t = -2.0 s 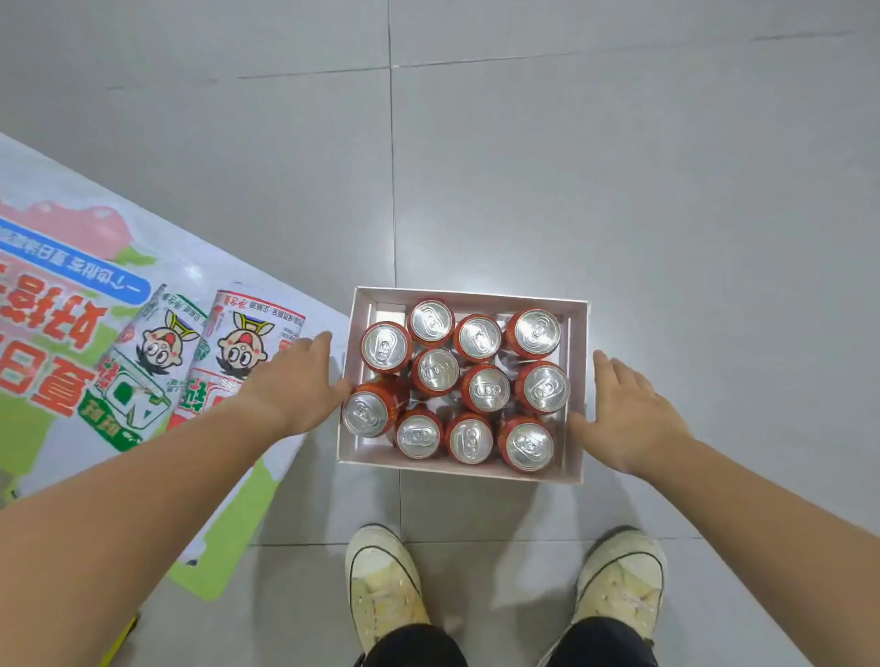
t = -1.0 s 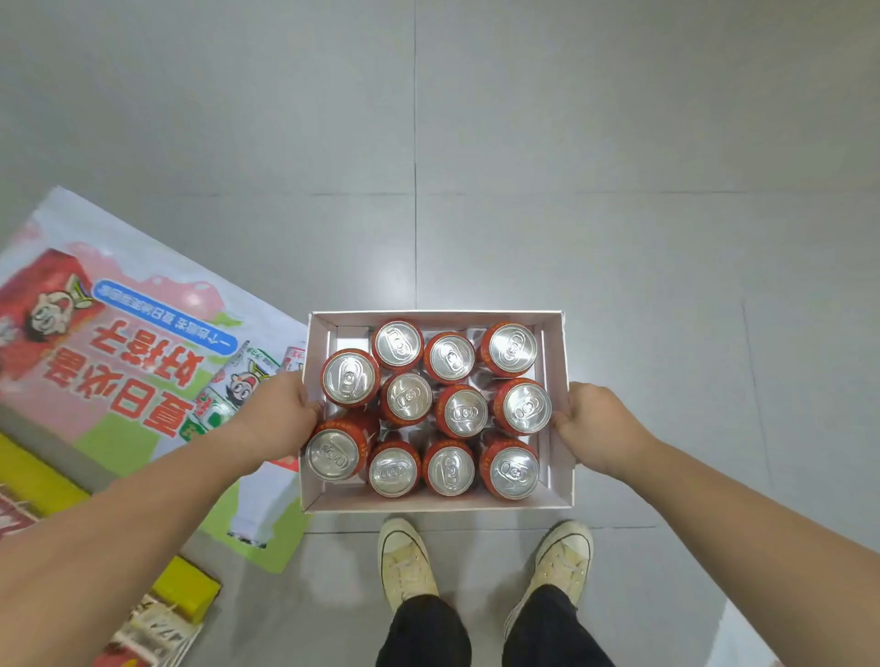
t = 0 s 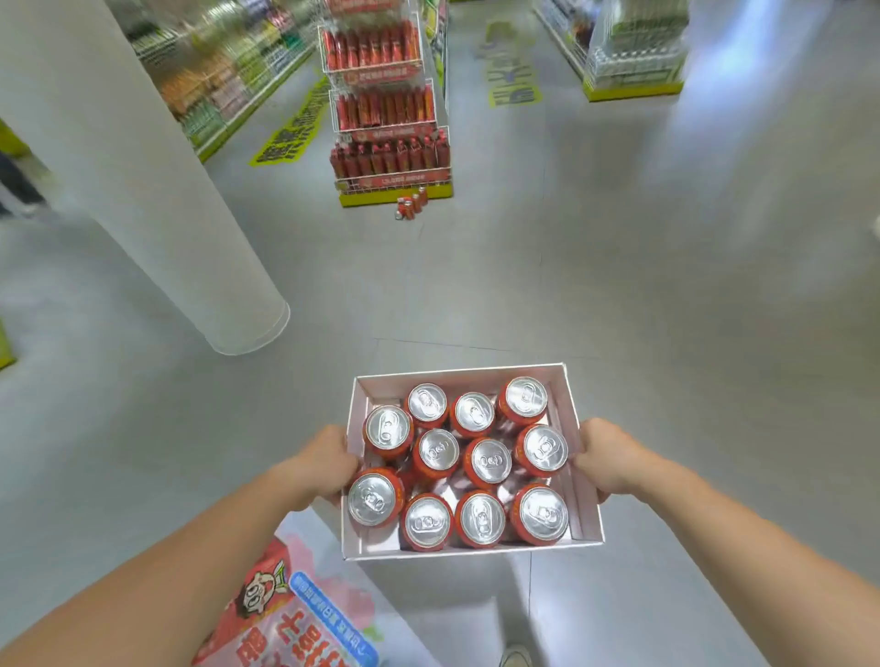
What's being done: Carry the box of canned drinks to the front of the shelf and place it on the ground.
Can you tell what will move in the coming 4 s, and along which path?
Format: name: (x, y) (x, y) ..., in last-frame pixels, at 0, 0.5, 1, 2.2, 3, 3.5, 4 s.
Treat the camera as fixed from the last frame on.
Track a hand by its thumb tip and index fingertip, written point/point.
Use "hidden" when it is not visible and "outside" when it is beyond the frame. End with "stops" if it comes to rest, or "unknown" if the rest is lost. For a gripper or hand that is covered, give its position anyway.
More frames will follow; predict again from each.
white cardboard box: (470, 461) (417, 266) (392, 149) (342, 96) (349, 169) (362, 204) (362, 205)
red drink can: (389, 433) (367, 263) (356, 152) (321, 100) (333, 165) (347, 201) (348, 202)
red drink can: (542, 450) (459, 249) (421, 136) (358, 86) (363, 161) (373, 198) (373, 199)
red drink can: (375, 496) (360, 290) (351, 166) (318, 105) (329, 168) (343, 204) (344, 205)
red drink can: (523, 400) (451, 235) (416, 130) (357, 87) (364, 161) (375, 197) (374, 198)
red drink can: (437, 454) (397, 268) (378, 152) (334, 98) (344, 169) (356, 204) (356, 205)
red drink can: (488, 462) (429, 264) (400, 147) (347, 95) (354, 168) (365, 204) (365, 205)
red drink can: (428, 406) (391, 250) (373, 143) (331, 95) (343, 163) (356, 199) (357, 201)
red drink can: (473, 414) (419, 245) (394, 137) (343, 90) (353, 164) (365, 199) (364, 200)
left hand: (362, 469)/(372, 470) (349, 282)/(355, 282) (346, 161)/(348, 155) (315, 100)/(316, 102) (327, 167)/(328, 168) (341, 203)/(342, 204) (344, 203)/(343, 200)
right hand: (587, 462)/(573, 474) (489, 260)/(480, 263) (447, 150)/(441, 153) (370, 94)/(368, 97) (373, 166)/(370, 164) (381, 202)/(380, 203) (379, 202)/(382, 200)

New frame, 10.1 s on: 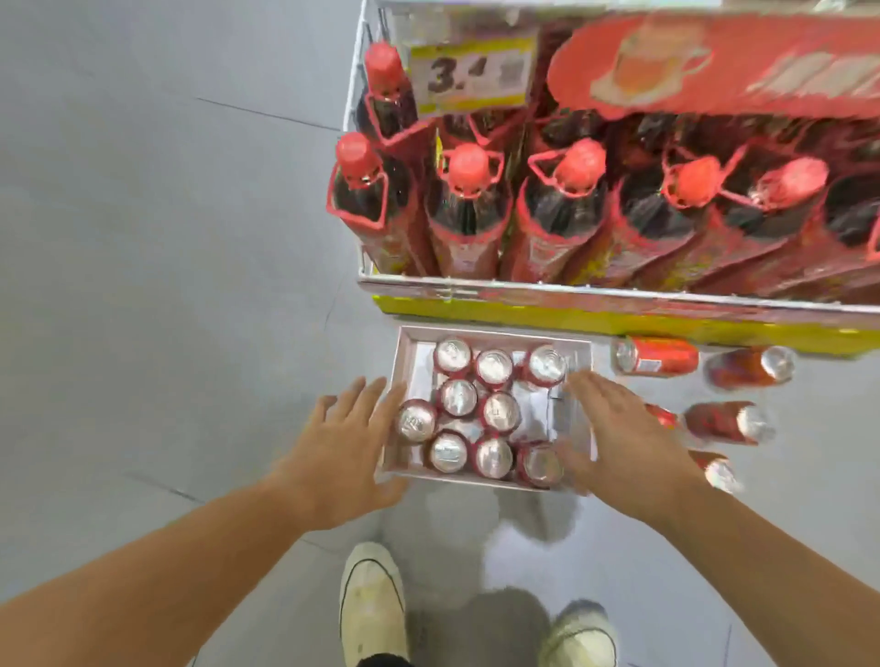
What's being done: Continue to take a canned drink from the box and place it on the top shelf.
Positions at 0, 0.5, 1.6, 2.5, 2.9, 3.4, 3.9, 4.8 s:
red drink can: (545, 366) (544, 367) outside hidden hidden hidden hidden hidden
left hand: (406, 489)/(388, 402) (426, 451)/(419, 398) (563, 58)/outside unknown
right hand: (556, 433)/(570, 368) (527, 391)/(546, 362) unknown

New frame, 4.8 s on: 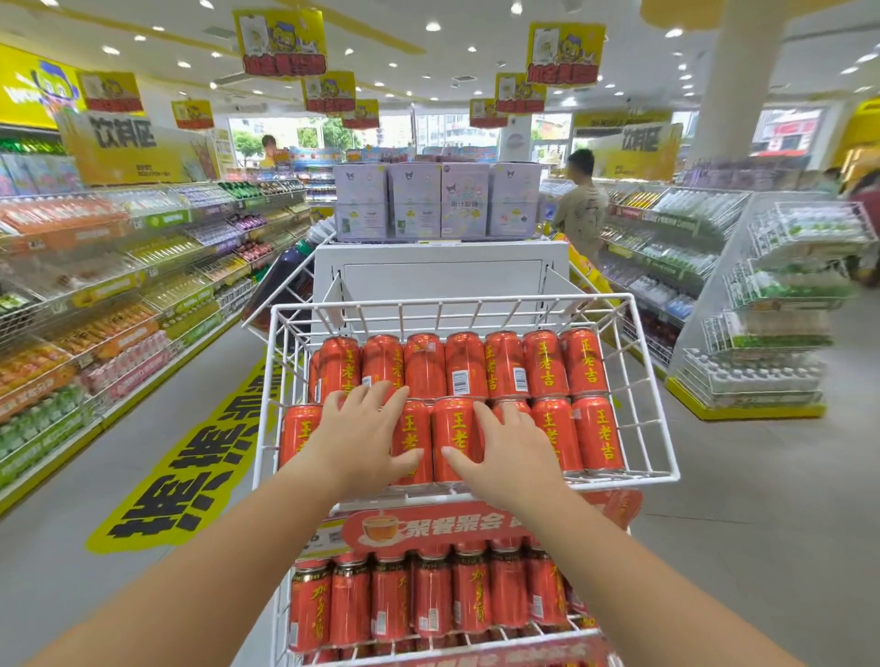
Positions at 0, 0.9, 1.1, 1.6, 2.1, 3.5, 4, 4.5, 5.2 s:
red drink can: outside outside outside outside outside outside outside (326, 629) (505, 417)
red drink can: outside outside outside outside outside outside outside (482, 621) (582, 415)
left hand: (425, 446)/(406, 382) outside outside outside outside outside outside (388, 581)/(354, 562) (536, 384)/(480, 357)
right hand: (445, 441)/(479, 397) outside outside outside outside outside outside (464, 553)/(474, 547) (568, 371)/(581, 383)

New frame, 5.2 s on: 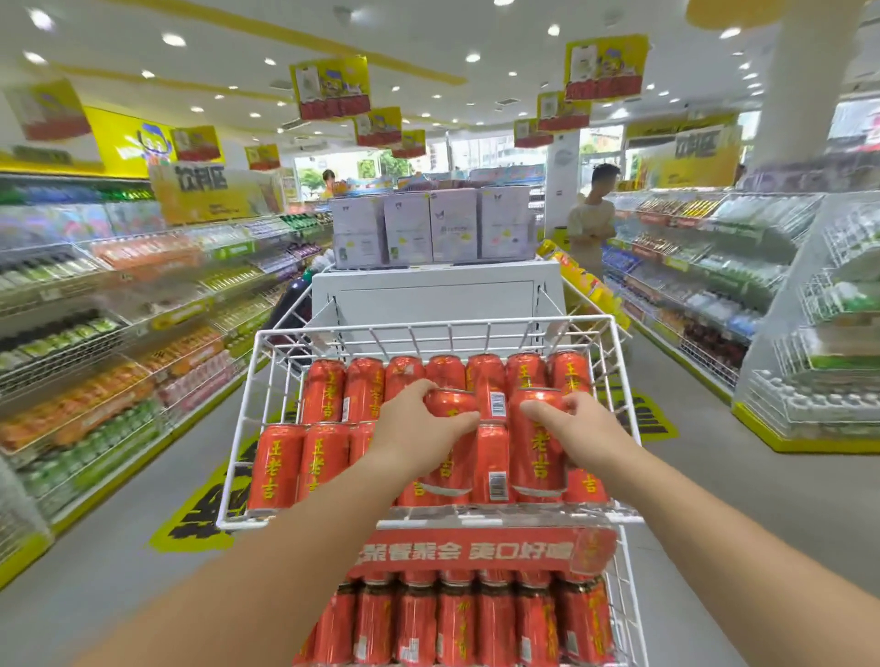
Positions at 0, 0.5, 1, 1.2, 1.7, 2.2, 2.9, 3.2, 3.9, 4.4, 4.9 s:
red drink can: (448, 443) (472, 457) (472, 467) (472, 466) (481, 448) stops
red drink can: (538, 443) (523, 461) (519, 465) (518, 465) (524, 452) stops
left hand: (482, 410)/(437, 381) (497, 426)/(463, 401) (498, 434)/(464, 421) (496, 441)/(460, 415) (463, 468)/(432, 409) (316, 640)/(322, 532) outside outside outside outside outside
right hand: (521, 396)/(546, 409) (507, 426)/(524, 437) (503, 431)/(519, 439) (505, 431)/(531, 422) (505, 458)/(541, 418) (388, 611)/(436, 527) outside outside outside outside outside

